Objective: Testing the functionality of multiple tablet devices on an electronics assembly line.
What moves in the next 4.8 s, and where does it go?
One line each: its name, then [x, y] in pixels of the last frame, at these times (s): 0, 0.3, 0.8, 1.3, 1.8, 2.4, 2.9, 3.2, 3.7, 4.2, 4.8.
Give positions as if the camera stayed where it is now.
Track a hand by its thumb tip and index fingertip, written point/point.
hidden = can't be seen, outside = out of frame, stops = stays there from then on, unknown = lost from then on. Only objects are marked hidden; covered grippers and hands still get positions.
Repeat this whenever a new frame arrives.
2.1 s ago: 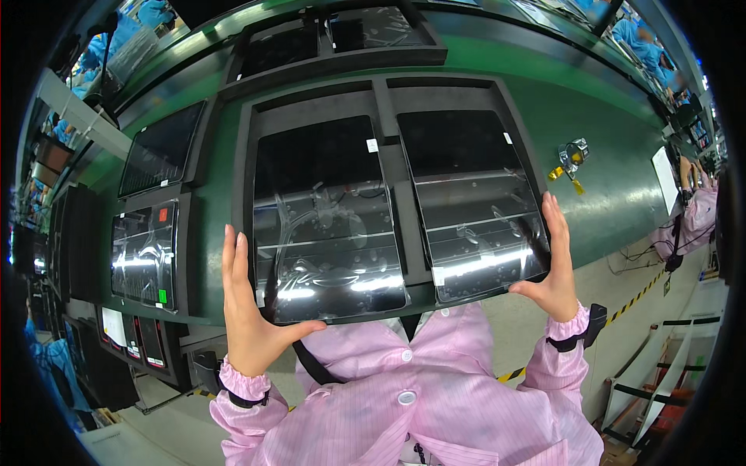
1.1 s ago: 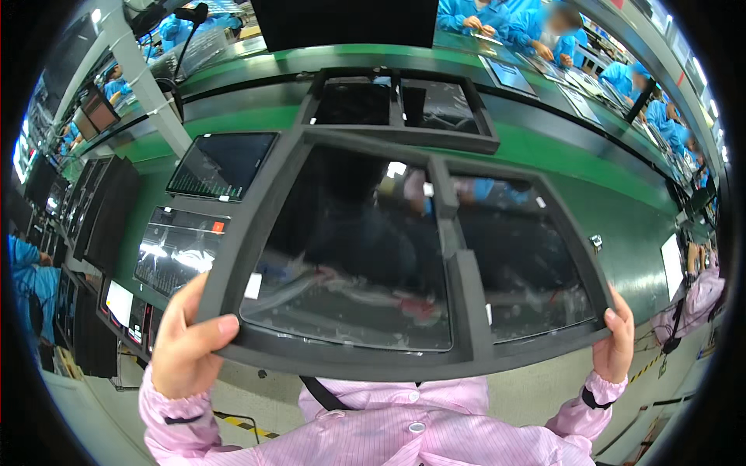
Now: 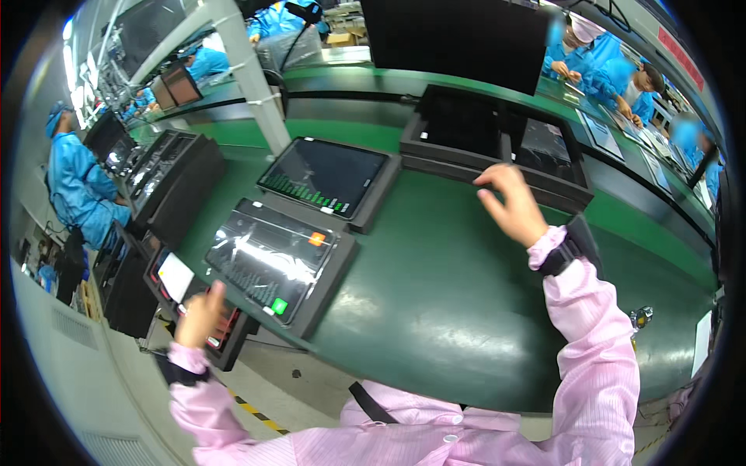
black foam tray with two lit tablets: [301, 217] [303, 217] [300, 282] [507, 313] [516, 321] stops
test card with yellow tape tab: [624, 330] [624, 330] [624, 330] [624, 330] [611, 328] [557, 426] [553, 416] [554, 413] [562, 412] [570, 409] [570, 409]
test card with yellow tape tab: [636, 340] [636, 340] [636, 340] [636, 340] [636, 340] [636, 340] [636, 340] [636, 340] [636, 340] [629, 330] [509, 422]
left hand: [218, 285]/[222, 307] [248, 311]/[243, 309] [213, 329]/[210, 308] [373, 294]/[372, 259] [532, 381]/[564, 339] [536, 398]/[551, 374] [538, 405]/[559, 379] [545, 412]/[571, 375] [543, 402]/[568, 377] [543, 406]/[574, 372] [447, 382]/[452, 348]
right hand: [480, 195]/[480, 179] [360, 170]/[376, 145] [379, 285]/[424, 250] [595, 348]/[589, 353] [609, 330]/[613, 335] [556, 419]/[559, 422] [559, 409]/[558, 413] [559, 415]/[580, 393] [554, 412]/[573, 393] [625, 337]/[630, 331] [500, 415]/[506, 409]

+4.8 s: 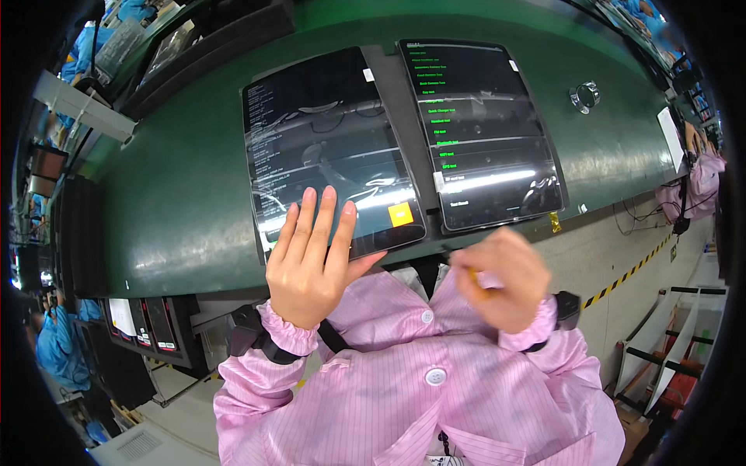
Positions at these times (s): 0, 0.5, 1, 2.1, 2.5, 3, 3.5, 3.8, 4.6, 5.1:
test card with yellow tape tab: [464, 268] [407, 275] [413, 273] [416, 254] [416, 259] [407, 249] stops
left hand: [374, 248]/[346, 202] [377, 252]/[353, 213] [364, 266]/[370, 196] [394, 251]/[383, 197] [387, 252]/[381, 197] [380, 249]/[380, 187] [260, 226]/[248, 170] [239, 255]/[238, 208] [324, 272]/[232, 191] [320, 263]/[235, 176]
right hand: [461, 262]/[461, 250] [422, 276]/[416, 259] [433, 279]/[416, 252] [436, 249]/[433, 219] [433, 249]/[431, 219] [516, 216]/[536, 176] [568, 172]/[568, 138] [519, 212]/[514, 157] [575, 198]/[570, 149] [553, 206]/[567, 142]

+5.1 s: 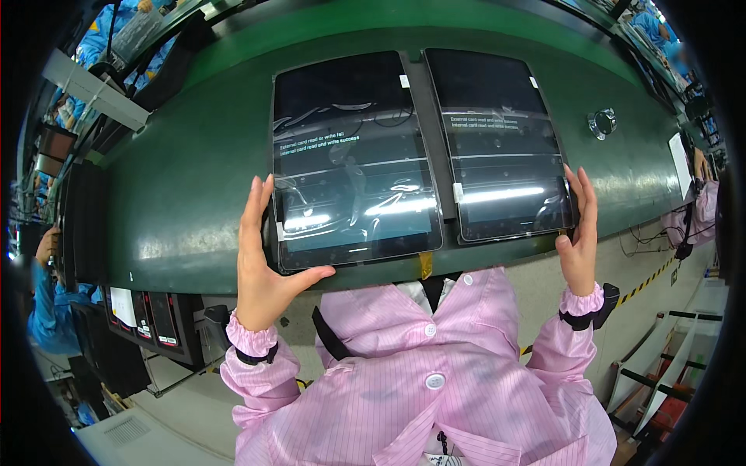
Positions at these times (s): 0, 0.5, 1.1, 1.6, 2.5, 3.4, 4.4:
left hand: [333, 271]/[252, 179] [398, 330]/[389, 285] [454, 277]/[416, 189] [358, 258]/[345, 192] [400, 257]/[412, 212] [403, 253]/[416, 205] [398, 255]/[418, 212]
right hand: [564, 230]/[581, 167] [471, 275]/[466, 252] [429, 253]/[415, 265] [428, 254]/[413, 265] [433, 261]/[422, 271] [432, 260]/[427, 282] [432, 260]/[424, 271]

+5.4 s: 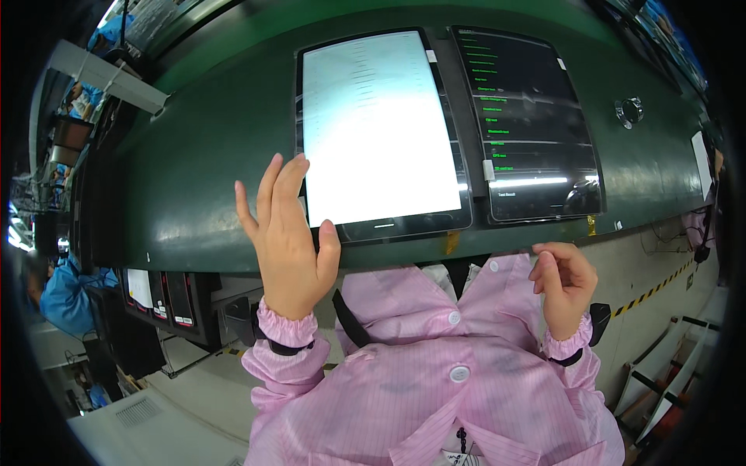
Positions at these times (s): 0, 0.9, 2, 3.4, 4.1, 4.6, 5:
test card with yellow tape tab: [591, 225] [591, 225] [591, 225] [627, 171] [454, 257] [454, 249] [456, 233]
left hand: [329, 213]/[303, 163] [384, 252]/[366, 175] [427, 269]/[456, 218] [415, 231]/[435, 169] [414, 229]/[434, 174] [420, 244]/[443, 177] [427, 231]/[441, 174]
right hand: [540, 255]/[535, 248] [590, 231]/[597, 223] [503, 261]/[498, 242] [625, 170]/[628, 169] [453, 250]/[448, 245] [473, 251]/[478, 222] [463, 236]/[472, 201]

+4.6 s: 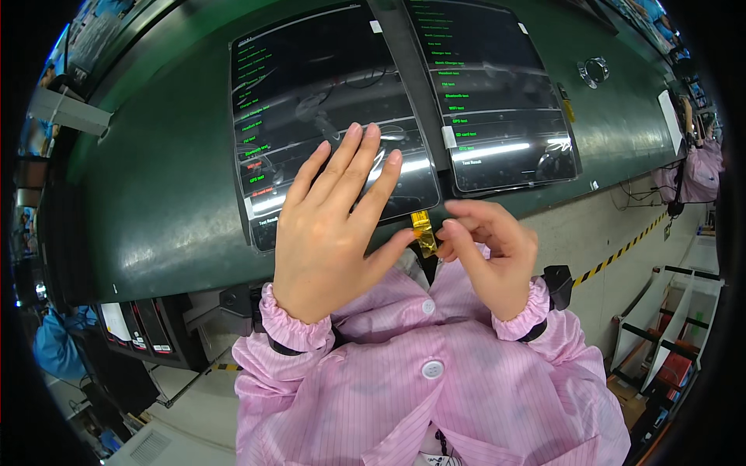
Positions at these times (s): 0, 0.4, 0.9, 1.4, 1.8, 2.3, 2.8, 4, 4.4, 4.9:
test card with yellow tape tab: [424, 233] [423, 216] [423, 221] [430, 225] stops
black foam tray with two recessed tablets: outside outside outside outside outside outside outside [163, 91] [142, 188] [138, 171]
left hand: [386, 230]/[400, 154] [391, 216]/[399, 152] [382, 217]/[394, 149] [267, 235]/[245, 174] [232, 234]/[193, 167] [202, 201]/[209, 149] [195, 184]/[205, 153] [109, 191]/[124, 169] [185, 318]/[164, 319] [243, 314]/[187, 283]
right hand: [445, 231]/[445, 198] [431, 216]/[436, 177] [426, 220]/[431, 179] [496, 221]/[505, 180] [567, 187]/[576, 162] [591, 78]/[590, 57] [528, 2]/outside [240, 26]/[218, 8] [223, 33]/[170, 27] [565, 174]/[558, 167]

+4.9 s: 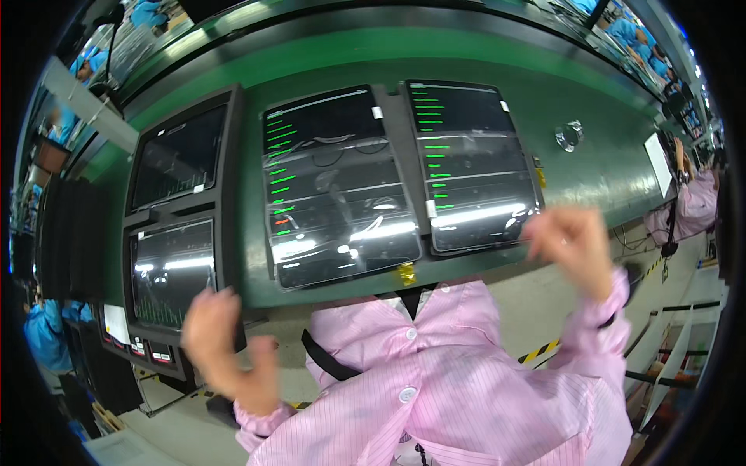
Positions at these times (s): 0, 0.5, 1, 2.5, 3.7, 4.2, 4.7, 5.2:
test card with yellow tape tab: [407, 274] [410, 274] [551, 164] stops
left hand: [253, 328]/[215, 294] [384, 260]/[373, 194] [273, 134]/[287, 93] [324, 285]/[356, 252] [282, 214]/[307, 166] [282, 216]/[311, 164] [314, 218]/[351, 170] [301, 288]/[292, 222]
right hand: [526, 234]/[522, 228] [405, 281]/[399, 296] [564, 163]/[571, 168] [554, 222]/[552, 228] [525, 174]/[517, 141] [526, 178]/[521, 154] [566, 168]/[569, 145] [563, 139]/[572, 116]

